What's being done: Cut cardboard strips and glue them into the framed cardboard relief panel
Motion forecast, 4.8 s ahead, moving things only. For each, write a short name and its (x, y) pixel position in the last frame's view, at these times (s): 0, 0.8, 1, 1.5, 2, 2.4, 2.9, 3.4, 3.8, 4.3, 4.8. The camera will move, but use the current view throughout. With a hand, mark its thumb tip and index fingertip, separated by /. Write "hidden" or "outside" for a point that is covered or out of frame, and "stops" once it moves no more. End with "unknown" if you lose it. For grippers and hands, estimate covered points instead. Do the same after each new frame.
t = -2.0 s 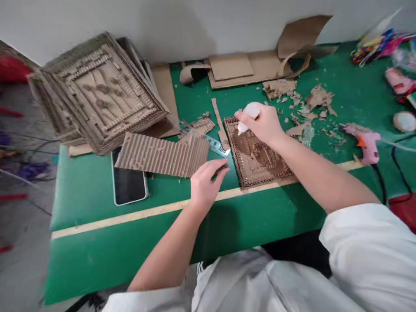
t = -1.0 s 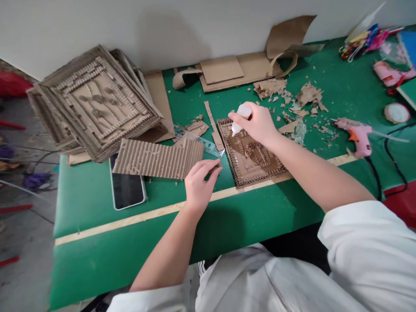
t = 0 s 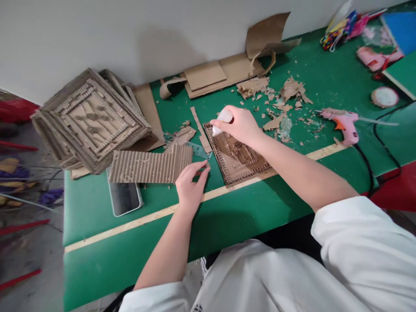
white glue bottle: (222, 120) (319, 108) (321, 109) stops
left hand: (207, 168)/(208, 162) (218, 139)/(221, 136) (219, 138)/(220, 136) (218, 139)/(220, 136) (210, 140)/(218, 134) (215, 143)/(219, 139) (215, 144)/(220, 139) (212, 143)/(216, 135) (231, 152)/(220, 133) (230, 152)/(219, 134) (225, 150)/(219, 135)
right hand: (209, 124)/(222, 122) (309, 114)/(314, 100) (311, 116)/(315, 103) (311, 118)/(313, 103) (312, 118)/(315, 103) (309, 119)/(314, 103) (306, 120)/(312, 104) (308, 119)/(313, 105) stops

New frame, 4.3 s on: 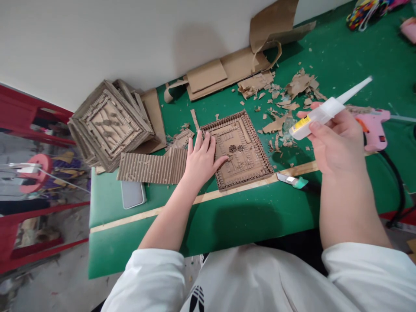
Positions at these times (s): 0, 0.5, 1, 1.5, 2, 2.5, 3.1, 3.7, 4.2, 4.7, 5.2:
white glue bottle: (320, 115) (321, 115) (323, 116) (314, 123) (310, 126) stops
left hand: (226, 156)/(215, 137) (220, 153)/(216, 138) (219, 153)/(214, 136) (200, 166)/(203, 164) (196, 176)/(199, 172) (197, 178)/(200, 175) (199, 178)/(202, 175) stops
right hand: (305, 124)/(314, 105) (306, 124)/(317, 105) (303, 125)/(319, 106) (298, 132)/(309, 122) (261, 148)/(257, 138) (220, 142)/(216, 139) (220, 144)/(216, 139) (217, 140)/(215, 141) (220, 144)/(218, 144) (220, 138)/(214, 135) (222, 146)/(215, 141)

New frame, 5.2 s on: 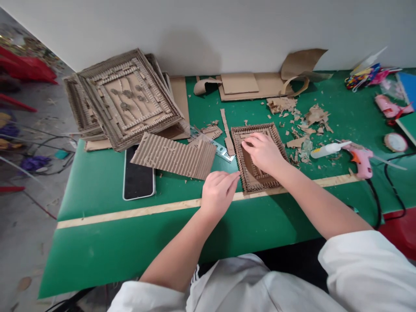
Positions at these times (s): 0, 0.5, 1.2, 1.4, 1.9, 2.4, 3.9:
thin cardboard strip: (226, 130) (226, 130) (226, 130) (226, 130) (226, 130) (227, 124) (278, 186)
left hand: (237, 177)/(240, 174) (237, 177)/(240, 174) (231, 173)/(228, 181) (203, 162)/(206, 151) (228, 154)/(227, 132) (230, 142)/(233, 120) (285, 196)/(285, 193)
right hand: (250, 150)/(241, 144) (250, 150)/(242, 144) (290, 161)/(283, 169) (276, 181)/(266, 180) (308, 172)/(297, 161) (332, 175)/(317, 164) (295, 200)/(281, 178)

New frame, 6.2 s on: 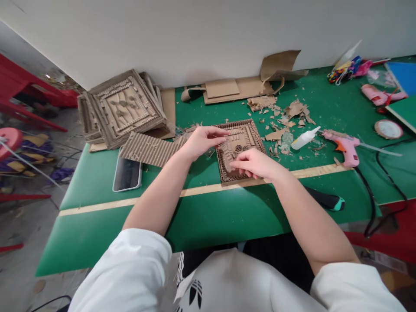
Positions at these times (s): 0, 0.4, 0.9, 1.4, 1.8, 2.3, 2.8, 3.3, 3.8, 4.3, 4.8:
notched corrugated cardboard sheet: (156, 150) (156, 150) (156, 150) (156, 150) (156, 150) (156, 150) (166, 150) (127, 104) (228, 131) (202, 169) (203, 182)
thin cardboard strip: (227, 159) (235, 149) (228, 160) (229, 153) (243, 151) (195, 107) (189, 118) stops
left hand: (229, 139)/(230, 134) (225, 144)/(234, 138) (208, 130)/(222, 126) (217, 142)/(227, 138) (230, 155)/(235, 150) (186, 112)/(176, 95) (181, 150)/(182, 133) (186, 126)/(196, 124) (222, 150)/(250, 140) (231, 163)/(227, 170) (238, 175)/(232, 186)
right hand: (229, 165)/(239, 172) (250, 153)/(249, 153) (234, 162)/(237, 162) (234, 159)/(236, 159) (252, 152)/(252, 150) (257, 151)/(254, 148) (248, 156)/(245, 154) (257, 152)/(246, 156) (264, 156)/(267, 160) (234, 180)/(233, 175) (244, 179)/(239, 174)

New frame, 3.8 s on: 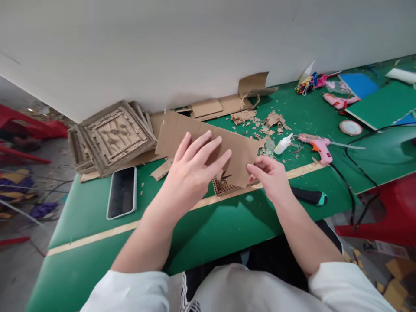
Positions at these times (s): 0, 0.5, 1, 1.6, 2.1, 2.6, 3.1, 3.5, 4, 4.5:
notched corrugated cardboard sheet: (209, 151) (194, 185) (194, 196) (172, 207) (169, 234) (174, 224) (175, 216) (174, 218) stops
black and teal utility knife: (307, 196) (307, 196) (307, 196) (290, 192) (299, 208) (241, 222) (223, 220) (204, 210) (202, 212) (199, 218)
left hand: (208, 166)/(231, 155) (218, 176)/(216, 182) (226, 185)/(222, 196) (172, 220)/(182, 210) (198, 236)/(198, 217) (202, 225)/(197, 200) (203, 222)/(196, 198) (204, 222)/(196, 199) (203, 221)/(196, 198) (201, 219)/(196, 199)
right hand: (246, 166)/(250, 168) (223, 191)/(223, 186) (231, 188)/(227, 185) (289, 197)/(290, 183) (293, 210)/(292, 197) (245, 213)/(238, 207) (206, 206)/(207, 193) (197, 202)/(192, 194) (198, 206)/(190, 198) (196, 212)/(189, 202)

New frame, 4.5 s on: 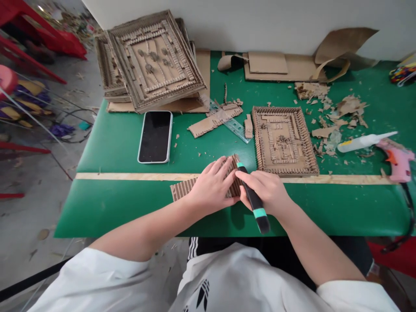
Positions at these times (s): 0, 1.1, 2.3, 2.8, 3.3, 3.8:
notched corrugated cardboard sheet: (209, 183) (208, 184) (211, 191) (205, 188) (199, 172) (186, 171)
black and teal utility knife: (252, 196) (255, 197) (274, 215) (282, 220) (295, 221) (295, 221)
left hand: (239, 194)/(236, 171) (239, 195)/(236, 171) (185, 208)/(178, 182) (171, 198)/(158, 174) (167, 190)/(158, 173) (145, 186)/(126, 173)
right hand: (242, 187)/(237, 174) (246, 186)/(239, 173) (258, 194)/(261, 179) (262, 197)/(264, 182) (268, 197)/(271, 182) (267, 196)/(268, 180)

